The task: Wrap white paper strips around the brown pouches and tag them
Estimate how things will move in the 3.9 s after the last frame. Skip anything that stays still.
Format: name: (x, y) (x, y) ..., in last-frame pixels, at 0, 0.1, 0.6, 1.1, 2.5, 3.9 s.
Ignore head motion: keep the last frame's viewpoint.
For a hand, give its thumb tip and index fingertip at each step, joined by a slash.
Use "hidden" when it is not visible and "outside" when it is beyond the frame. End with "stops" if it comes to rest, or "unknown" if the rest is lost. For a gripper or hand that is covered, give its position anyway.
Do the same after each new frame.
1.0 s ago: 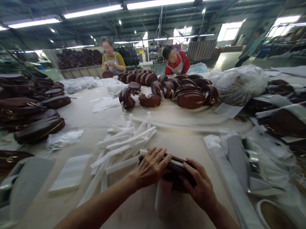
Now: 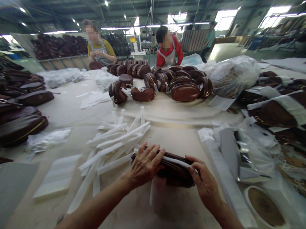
brown oval leather pouch: (170, 170) (170, 170) (164, 166) (174, 165) (174, 161) (174, 167)
wide white paper wrap: (157, 191) (158, 190) (162, 188) (167, 183) (174, 149) (175, 167)
left hand: (164, 165)/(165, 151) (164, 164)/(165, 151) (166, 161)/(167, 149) (168, 159)/(167, 152) unknown
right hand: (193, 169)/(189, 169) (193, 169)/(190, 169) (171, 164)/(169, 153) (197, 169)/(194, 158) (177, 191)/(169, 178) (172, 138)/(172, 136)

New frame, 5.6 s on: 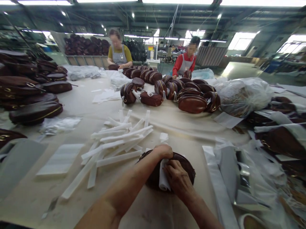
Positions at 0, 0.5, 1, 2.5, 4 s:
brown oval leather pouch: (166, 170) (162, 163) hidden (167, 175) (167, 168)
right hand: (165, 168)/(164, 171) (172, 143)/(172, 144) (164, 140)/(166, 142) (168, 149)/(171, 141) (170, 177)/(162, 174)

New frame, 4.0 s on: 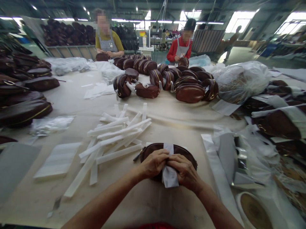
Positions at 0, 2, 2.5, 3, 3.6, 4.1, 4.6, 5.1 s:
brown oval leather pouch: (168, 159) (177, 158) (172, 159) (168, 160) (169, 159) stops
flat white paper strip: hidden hidden hidden hidden (194, 184) (181, 192) (178, 185) (175, 179)
right hand: (171, 167)/(163, 165) (183, 193)/(181, 180) outside outside (184, 197)/(181, 200) (179, 188)/(181, 189) unknown

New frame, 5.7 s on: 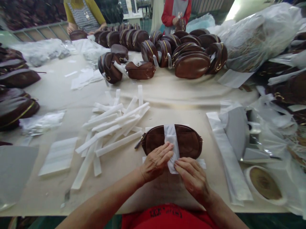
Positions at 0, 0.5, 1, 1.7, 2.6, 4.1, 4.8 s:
left hand: (168, 159)/(174, 154) (165, 158)/(171, 153) (167, 161)/(171, 158) (164, 159)/(170, 157) (168, 167)/(171, 166) (177, 162)/(179, 159) (176, 177)/(178, 160)
right hand: (182, 170)/(173, 168) (180, 167)/(173, 167) (181, 168)/(175, 167) (181, 173)/(171, 174) (180, 176)/(171, 174) (189, 185)/(183, 177) (187, 180)/(180, 174)

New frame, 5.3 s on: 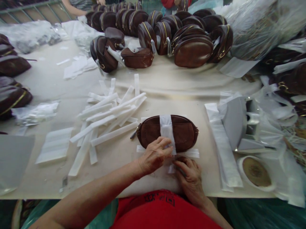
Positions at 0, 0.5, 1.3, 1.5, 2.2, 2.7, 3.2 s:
left hand: (174, 154)/(172, 150) (172, 152)/(172, 150) (169, 151)/(172, 149) (169, 151)/(172, 148) (161, 159)/(166, 154) (163, 157)/(170, 151) (165, 157)/(168, 152)
right hand: (179, 167)/(172, 162) (177, 170)/(169, 169) (175, 175)/(169, 178) (177, 172)/(170, 175) (170, 142)/(167, 145) (169, 140)/(168, 143) (170, 137)/(170, 145)

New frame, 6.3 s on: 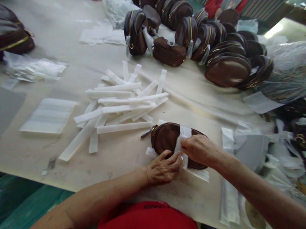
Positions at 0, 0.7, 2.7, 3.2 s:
right hand: (184, 148)/(185, 149) (189, 162)/(180, 157) outside/(304, 193) outside/(295, 192)

